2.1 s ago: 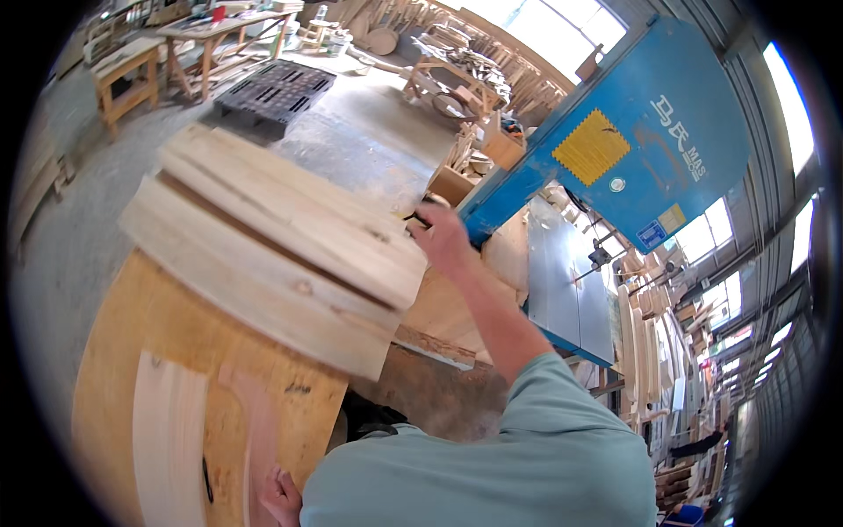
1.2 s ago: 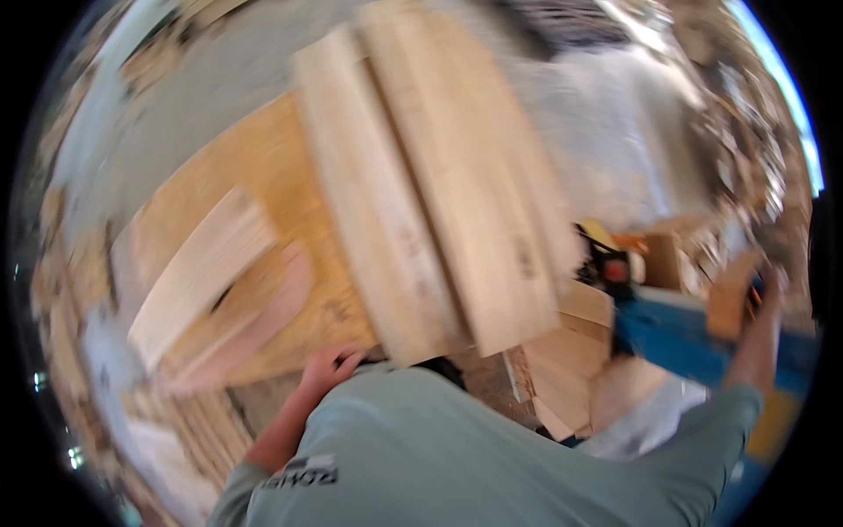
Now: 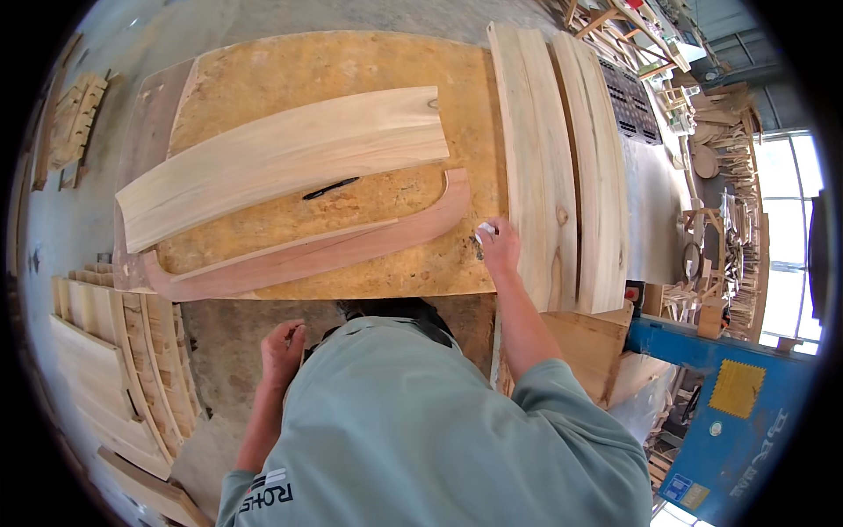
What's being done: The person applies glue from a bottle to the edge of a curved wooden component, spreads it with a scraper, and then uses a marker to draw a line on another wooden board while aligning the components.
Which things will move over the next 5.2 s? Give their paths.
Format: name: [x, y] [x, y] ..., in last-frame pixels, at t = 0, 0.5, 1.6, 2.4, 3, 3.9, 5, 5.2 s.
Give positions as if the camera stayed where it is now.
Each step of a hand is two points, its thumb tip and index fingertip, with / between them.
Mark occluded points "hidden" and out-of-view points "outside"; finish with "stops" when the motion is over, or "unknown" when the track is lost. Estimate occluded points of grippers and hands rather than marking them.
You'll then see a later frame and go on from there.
small white glue bottle: [486, 231] [420, 188] [420, 178] stops
thin wooden strip: [283, 246] [283, 246] [268, 258] [283, 260] [295, 259] [309, 251] [305, 251] [283, 261]
left hand: [300, 329]/[299, 322] [302, 310]/[300, 302] [237, 281]/[235, 267] [255, 273]/[257, 267] [252, 277]/[256, 274] [236, 273]/[240, 264] [235, 272]/[237, 262] [233, 284]/[237, 275]
right hand: [480, 229]/[489, 224] [422, 191]/[422, 176] [334, 250]/[323, 228] [353, 247]/[344, 238] [357, 249]/[352, 246] [339, 249]/[338, 246] stops

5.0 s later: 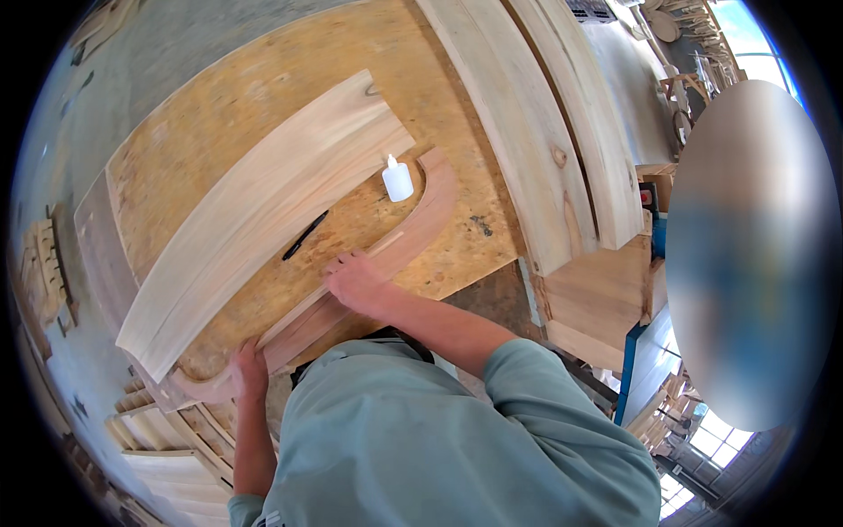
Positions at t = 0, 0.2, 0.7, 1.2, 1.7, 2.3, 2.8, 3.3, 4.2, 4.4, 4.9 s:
thin wooden strip: [311, 299] [296, 318] [301, 312] [301, 310] [299, 312] [298, 311] [296, 316] [300, 311] [318, 295] stops
left hand: [258, 350]/[255, 338] [262, 357]/[261, 346] [267, 345]/[268, 335] [266, 343]/[267, 335] [265, 345]/[265, 336] [266, 344]/[267, 337] [280, 343]/[268, 337] [283, 327]/[277, 327] [277, 332]/[276, 329] stops
right hand: [339, 287]/[335, 284] [338, 288]/[338, 288] [353, 274]/[343, 271] [354, 273]/[344, 271] [353, 275]/[345, 273] [352, 275]/[343, 270] [332, 300]/[341, 270] [323, 294]/[338, 274] [394, 171]/[412, 147] [397, 174]/[417, 150] [397, 240]/[394, 231]

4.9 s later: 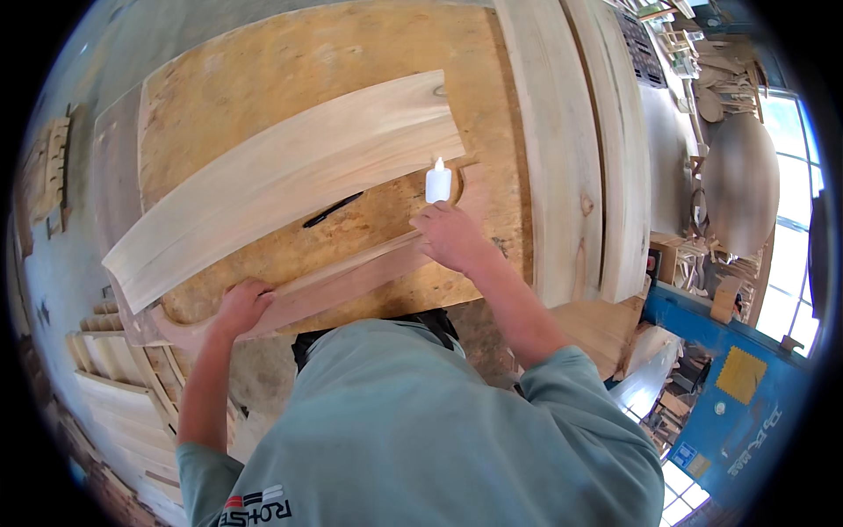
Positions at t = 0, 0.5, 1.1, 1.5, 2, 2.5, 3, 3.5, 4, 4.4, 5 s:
small white glue bottle: [439, 184] [439, 184] [439, 184] [439, 184] [435, 183] [453, 229] [407, 279] [431, 277] [465, 270] stops
thin wooden strip: [327, 273] [309, 280] [323, 271] [324, 271] [319, 272] [308, 268] [309, 260] [312, 262] [317, 266] [321, 272] [321, 274]
left hand: [272, 296]/[270, 291] [280, 292]/[279, 289] [274, 294]/[272, 291] [271, 295]/[271, 291] [268, 294]/[266, 290] [268, 288]/[266, 285] [272, 281]/[275, 272] [276, 283]/[277, 275] [276, 288]/[269, 285] stops
right hand: [422, 239]/[422, 230] [428, 232]/[428, 231] [423, 233]/[421, 232] [447, 209]/[458, 197] [430, 190]/[446, 171] [445, 233]/[450, 220] [401, 276]/[410, 269] [425, 274]/[437, 263] [455, 264]/[469, 258] [436, 294]/[445, 289] [374, 251]/[373, 259]

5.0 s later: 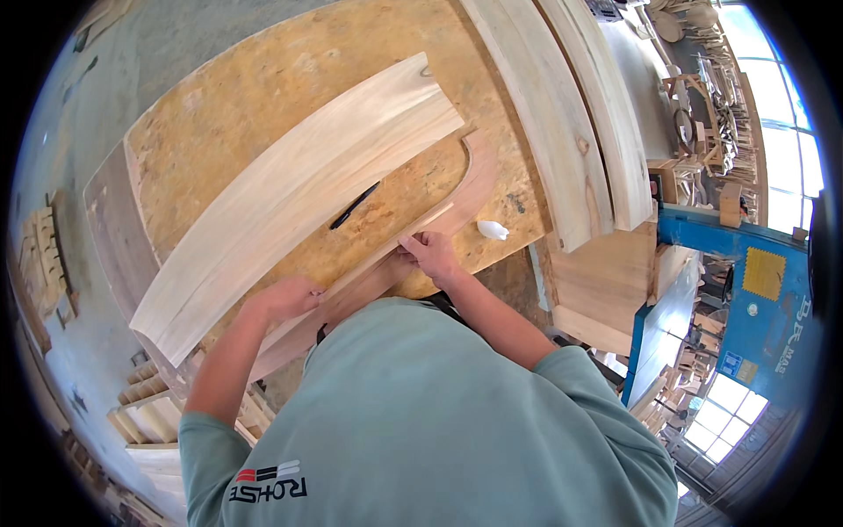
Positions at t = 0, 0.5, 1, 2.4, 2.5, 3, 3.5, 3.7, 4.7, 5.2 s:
small white glue bottle: [493, 231] [493, 231] [493, 231] [461, 240] [444, 244] [437, 239] [439, 235] [444, 227] [357, 319] [285, 372]
thin wooden strip: [356, 271] [357, 271] [359, 263] [352, 260] [350, 259] [347, 261] [349, 260] [347, 261] [340, 273] [338, 274]
left hand: [318, 300]/[311, 299] [341, 284]/[364, 261] [351, 274]/[365, 258] [341, 274]/[337, 266] [340, 273]/[336, 266] [341, 272]/[338, 264] [343, 273]/[340, 264] [341, 271]/[339, 262] [354, 264]/[348, 259] [357, 264]/[352, 259]
right hand: [401, 236]/[401, 244] [399, 235]/[399, 243] [397, 235]/[398, 247] [452, 243]/[455, 240] [436, 247]/[440, 249] [430, 235]/[434, 241] [434, 229]/[435, 235] [434, 226]/[439, 232] [356, 318]/[361, 315] [289, 375]/[295, 366]

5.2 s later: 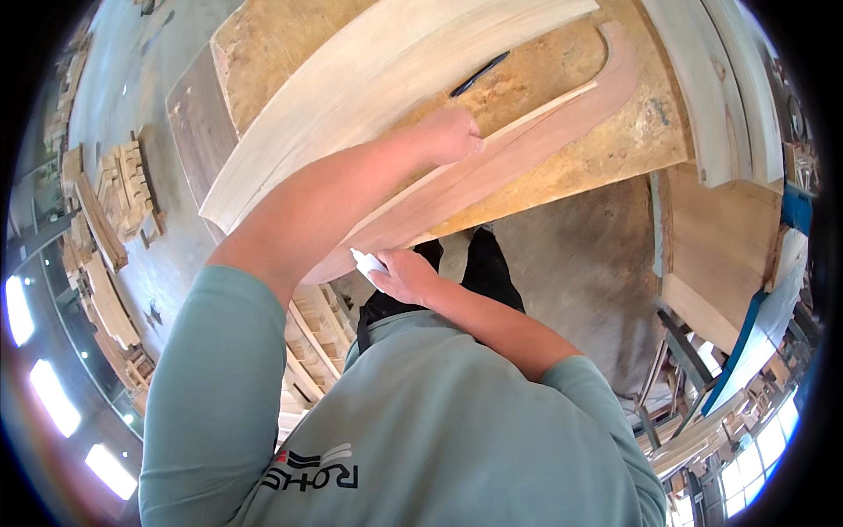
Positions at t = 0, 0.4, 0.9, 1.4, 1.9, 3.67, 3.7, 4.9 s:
small white glue bottle: [370, 267] [353, 269] [362, 255] [452, 195] [525, 148] [646, 89] stops
thin wooden strip: [454, 158] [457, 158] [458, 156] [459, 159] [466, 155] [470, 155] [466, 156] [433, 184]
left hand: [479, 147]/[474, 144] [484, 147]/[478, 145] [486, 145]/[477, 144] [474, 148]/[459, 150] [473, 149]/[458, 152] [456, 166]/[454, 162] [455, 167]/[454, 163] [359, 237]/[361, 227]
right hand: [374, 275]/[384, 267] [354, 273]/[364, 265] [359, 252]/[370, 257] [450, 186]/[456, 197] [524, 140]/[530, 151] [641, 116]/[650, 109] [637, 116]/[645, 107] [562, 114]/[558, 111]

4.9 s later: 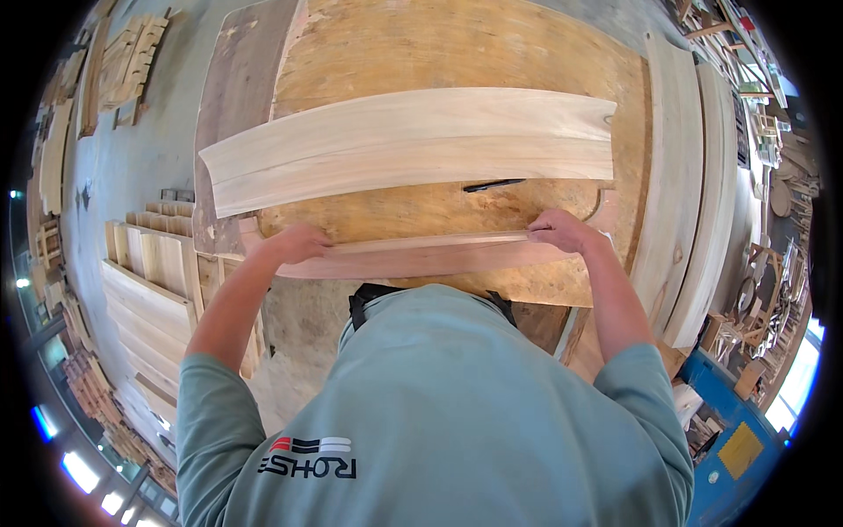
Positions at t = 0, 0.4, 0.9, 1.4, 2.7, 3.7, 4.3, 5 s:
small white glue bottle: [607, 244] [607, 244] [607, 244] [607, 244] [607, 244] [607, 244] [593, 240] [455, 277]
thin wooden strip: [408, 242] [420, 244] [420, 250] [427, 247] [429, 240] [445, 240] [439, 236] [429, 236]
left hand: [326, 252]/[330, 243] [329, 258]/[332, 252] [326, 263]/[332, 258] [322, 265]/[330, 259] [399, 243]/[401, 238] [398, 247]/[399, 244] [389, 234]/[389, 224] [318, 209]/[318, 195]
right hand: [533, 238]/[530, 232] [534, 242]/[530, 236] [535, 249]/[531, 242] [533, 249]/[531, 243] [458, 246]/[468, 241] [451, 252]/[460, 241] [583, 253]/[601, 238] [445, 283]/[455, 274]

